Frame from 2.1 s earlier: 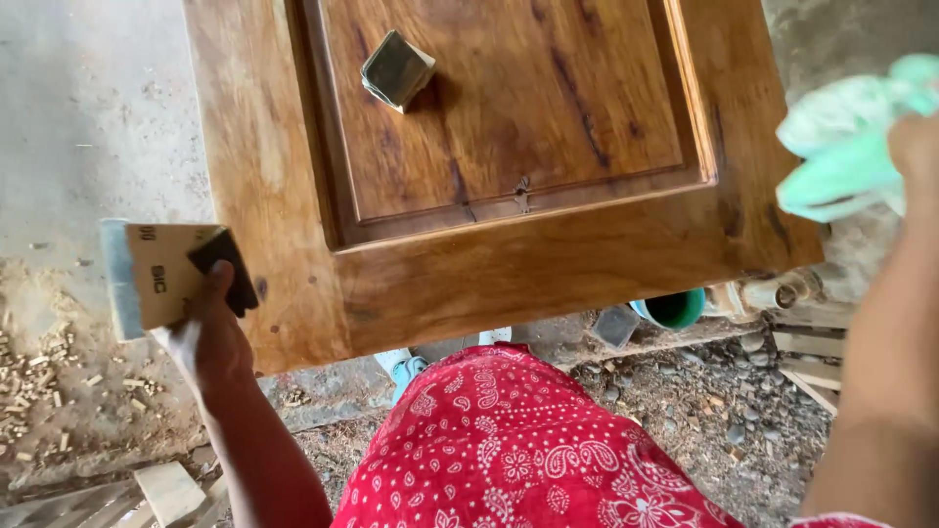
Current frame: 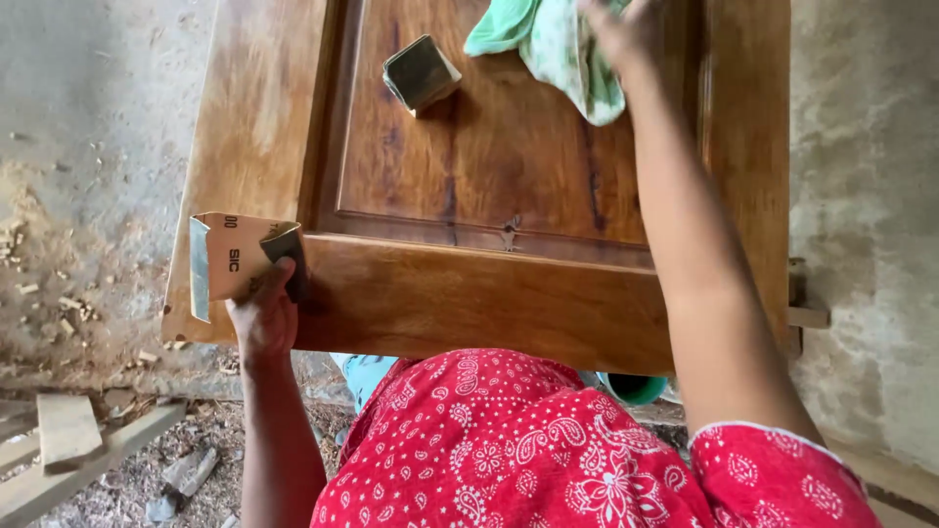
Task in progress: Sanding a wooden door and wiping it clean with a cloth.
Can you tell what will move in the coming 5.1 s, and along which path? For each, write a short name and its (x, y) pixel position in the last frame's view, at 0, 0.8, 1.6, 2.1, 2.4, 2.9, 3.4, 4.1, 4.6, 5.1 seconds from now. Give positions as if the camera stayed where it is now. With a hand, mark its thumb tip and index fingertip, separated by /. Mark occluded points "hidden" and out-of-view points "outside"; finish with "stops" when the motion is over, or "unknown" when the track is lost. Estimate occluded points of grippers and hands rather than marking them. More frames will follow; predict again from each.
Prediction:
light green cloth: (555, 44) (569, 53) outside outside outside outside outside (773, 264) (816, 316) (752, 319)
folded gray and tan sandpaper: (239, 261) (232, 257) (238, 264) (239, 260) (245, 261) (246, 261) (233, 261) (370, 156) (538, 222) (562, 219)
left hand: (289, 267)/(257, 246) (283, 261)/(254, 236) (282, 272)/(265, 251) (283, 270)/(268, 247) (288, 271)/(275, 252) (289, 270)/(272, 250) (275, 266)/(257, 244) (413, 172)/(407, 162) (521, 222)/(525, 215) (545, 224)/(539, 213)
right hand: (560, 10)/outside (516, 264)/(500, 236) outside (501, 5)/outside outside outside outside (725, 299)/(747, 291) (741, 300)/(766, 327) (737, 281)/(787, 318)

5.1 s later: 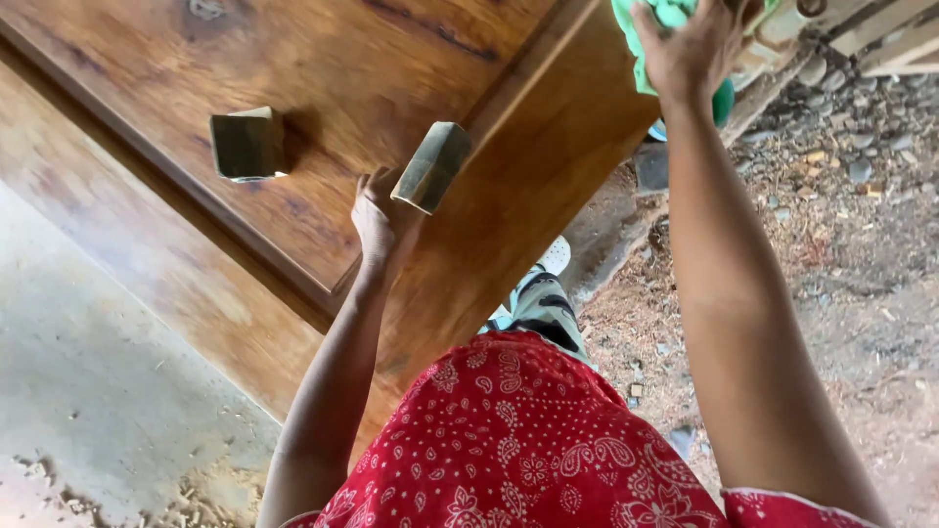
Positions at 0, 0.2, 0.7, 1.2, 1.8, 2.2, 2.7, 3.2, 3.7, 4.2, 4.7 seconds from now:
light green cloth: (668, 22) (663, 32) (653, 58) (643, 82) (672, 103) (659, 106) (655, 105) (658, 111) (655, 112) (667, 104) (667, 102)
folded gray and tan sandpaper: (431, 167) (435, 166) (415, 149) (424, 140) (432, 130) (428, 133) (428, 132) (432, 147) (438, 141) (426, 147) (441, 127)
left hand: (425, 188)/(413, 187) (429, 185)/(422, 177) (384, 181)/(396, 161) (421, 153)/(411, 163) (428, 151)/(420, 150) (421, 155)/(415, 146) (422, 150)/(417, 150) (425, 158)/(417, 151) (427, 155)/(418, 162) (423, 158)/(414, 161) (426, 147)/(423, 143)

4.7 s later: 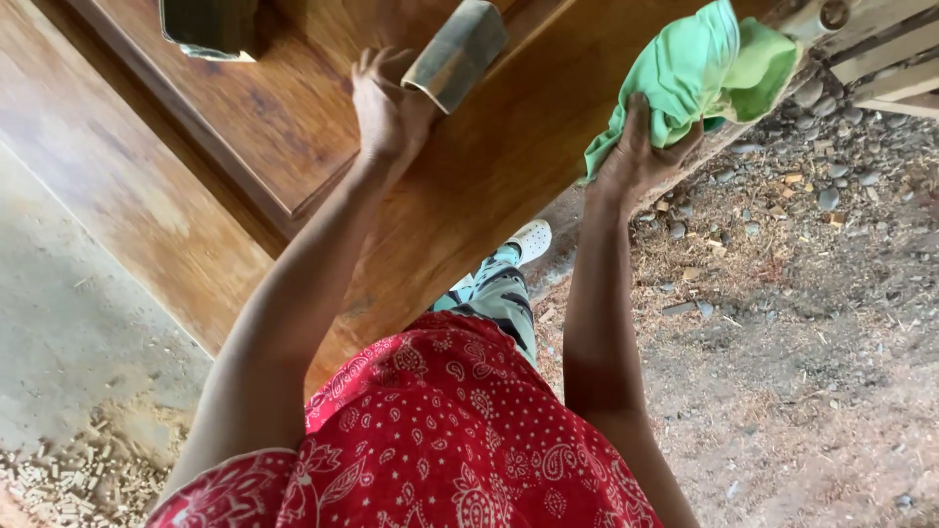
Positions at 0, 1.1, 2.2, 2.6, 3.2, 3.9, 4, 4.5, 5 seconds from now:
light green cloth: (701, 73) (699, 73) (701, 72) (700, 70) (699, 74) (693, 79) (691, 82) (688, 88) (685, 88)
folded gray and tan sandpaper: (456, 56) (452, 68) (449, 77) (452, 68) (453, 77) (457, 81) (470, 67) (451, 87) (468, 67)
left hand: (436, 76)/(433, 71) (439, 80)/(434, 79) (438, 86)/(431, 88) (441, 77)/(432, 82) (436, 83)/(428, 103) (442, 82)/(434, 95) (453, 70)/(443, 84) (436, 91)/(426, 100) (445, 77)/(439, 89)

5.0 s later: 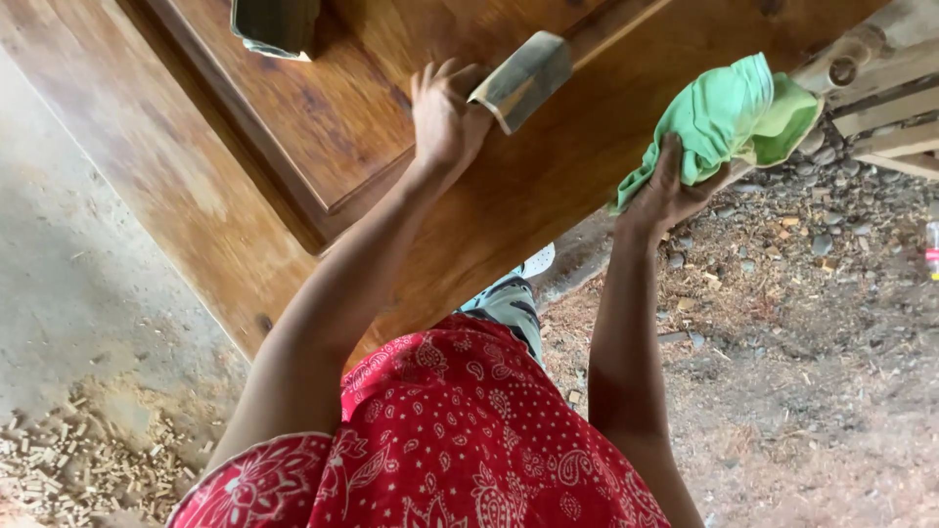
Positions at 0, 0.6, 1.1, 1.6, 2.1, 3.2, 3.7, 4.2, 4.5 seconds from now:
folded gray and tan sandpaper: (521, 81) (496, 100) (517, 83) (501, 96) (515, 89) (542, 91) (508, 103) (508, 95) (503, 103)
left hand: (498, 88)/(489, 99) (481, 103)/(473, 99) (497, 91)/(489, 87) (467, 130)/(473, 105) (476, 128)/(482, 99) (500, 120)/(501, 93) (477, 132)/(481, 107) stops

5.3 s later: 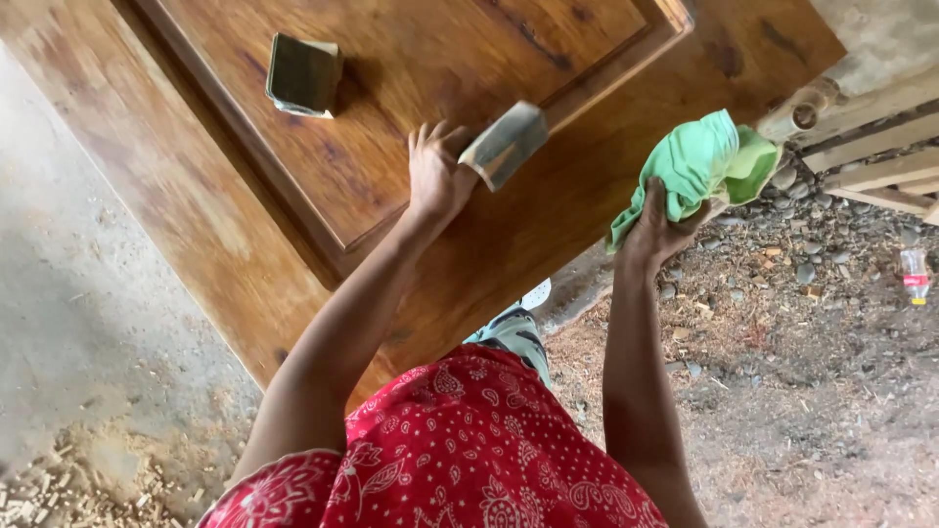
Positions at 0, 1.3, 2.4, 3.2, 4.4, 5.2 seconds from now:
left hand: (476, 167)/(482, 145) (480, 149)/(472, 148) (487, 138)/(479, 142) (491, 145)/(485, 147) (485, 161)/(488, 155) (492, 143)/(481, 152)

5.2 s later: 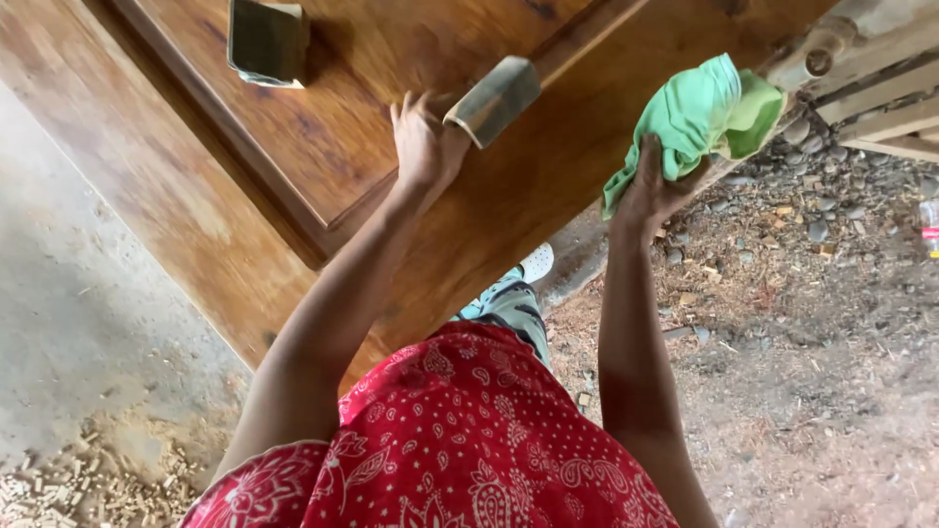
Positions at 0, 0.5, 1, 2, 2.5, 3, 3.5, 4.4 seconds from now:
folded gray and tan sandpaper: (494, 101) (483, 103) (490, 107) (500, 120) (503, 119) (500, 114) (505, 120) (505, 100)

